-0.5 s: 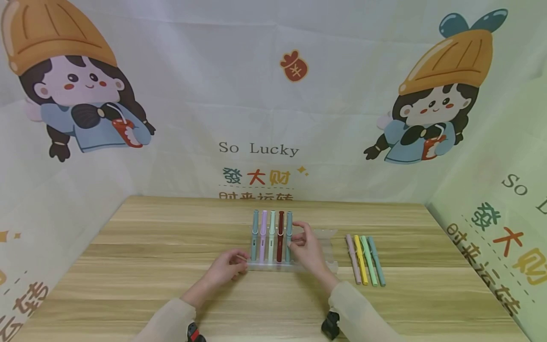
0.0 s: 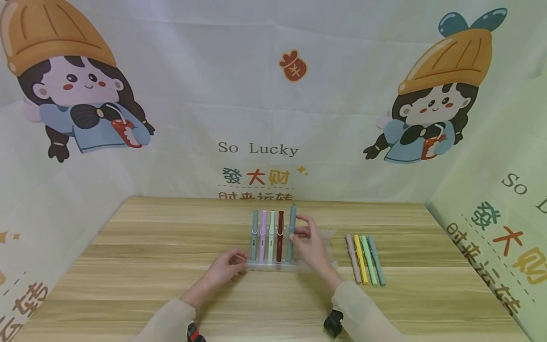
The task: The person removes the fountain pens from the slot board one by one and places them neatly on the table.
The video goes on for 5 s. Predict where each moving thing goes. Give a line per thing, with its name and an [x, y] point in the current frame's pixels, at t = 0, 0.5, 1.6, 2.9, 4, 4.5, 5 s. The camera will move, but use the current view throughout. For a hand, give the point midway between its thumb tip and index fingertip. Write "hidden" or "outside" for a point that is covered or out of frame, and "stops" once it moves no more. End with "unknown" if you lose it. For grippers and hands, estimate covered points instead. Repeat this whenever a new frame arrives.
blue-gray fountain pen: [291, 233] [307, 228] [354, 230] [388, 245] [386, 259] stops
right hand: [286, 222] [301, 218] [344, 220] [375, 234] [371, 246] stops

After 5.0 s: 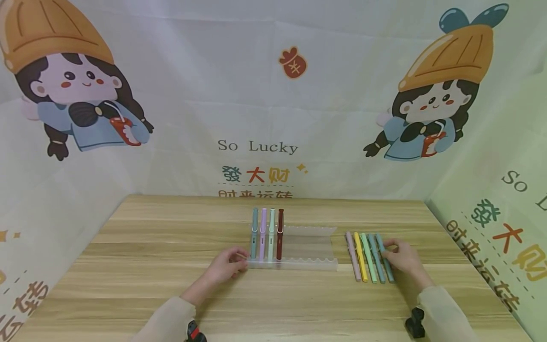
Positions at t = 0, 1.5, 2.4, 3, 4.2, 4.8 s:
right hand: [370, 244] [330, 234] [294, 231] [282, 230] [275, 225] [280, 218]

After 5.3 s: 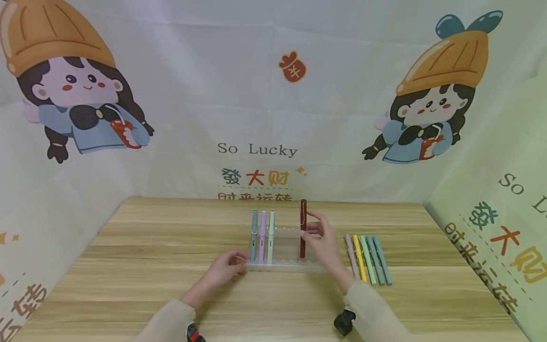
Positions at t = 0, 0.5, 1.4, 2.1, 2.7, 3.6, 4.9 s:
dark red fountain pen: [303, 229] [321, 228] [357, 232] [384, 238] [401, 248] [396, 263] [391, 261]
right hand: [296, 218] [312, 217] [345, 221] [370, 226] [385, 234] [380, 249] [375, 248]

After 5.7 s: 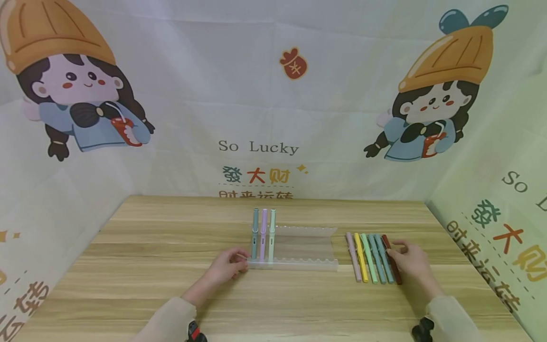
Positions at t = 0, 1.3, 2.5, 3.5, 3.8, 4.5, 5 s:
pale mint fountain pen: [272, 235] [272, 235] [272, 235] [272, 235] [272, 235] [277, 227] [298, 225]
right hand: [375, 241] [316, 237] [273, 234] [269, 232] [269, 232] [274, 223] [292, 220]

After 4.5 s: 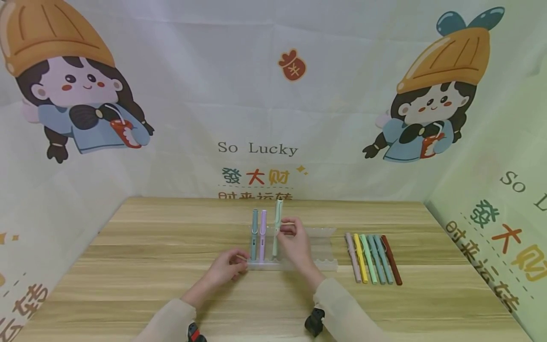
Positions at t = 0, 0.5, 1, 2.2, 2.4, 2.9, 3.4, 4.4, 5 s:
pale mint fountain pen: [277, 228] [298, 226] [323, 225] [374, 234] [384, 237] [404, 243] [408, 255] [403, 259] [401, 259]
right hand: [274, 224] [292, 221] [314, 220] [362, 226] [370, 228] [389, 233] [391, 244] [387, 248] [385, 248]

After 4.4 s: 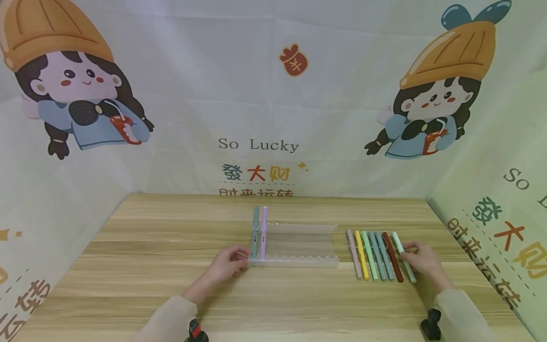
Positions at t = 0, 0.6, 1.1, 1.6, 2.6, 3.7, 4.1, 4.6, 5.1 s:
right hand: [388, 246] [386, 245] [385, 244] [381, 238] [333, 237] [287, 234] [279, 232] [269, 232] [262, 230]

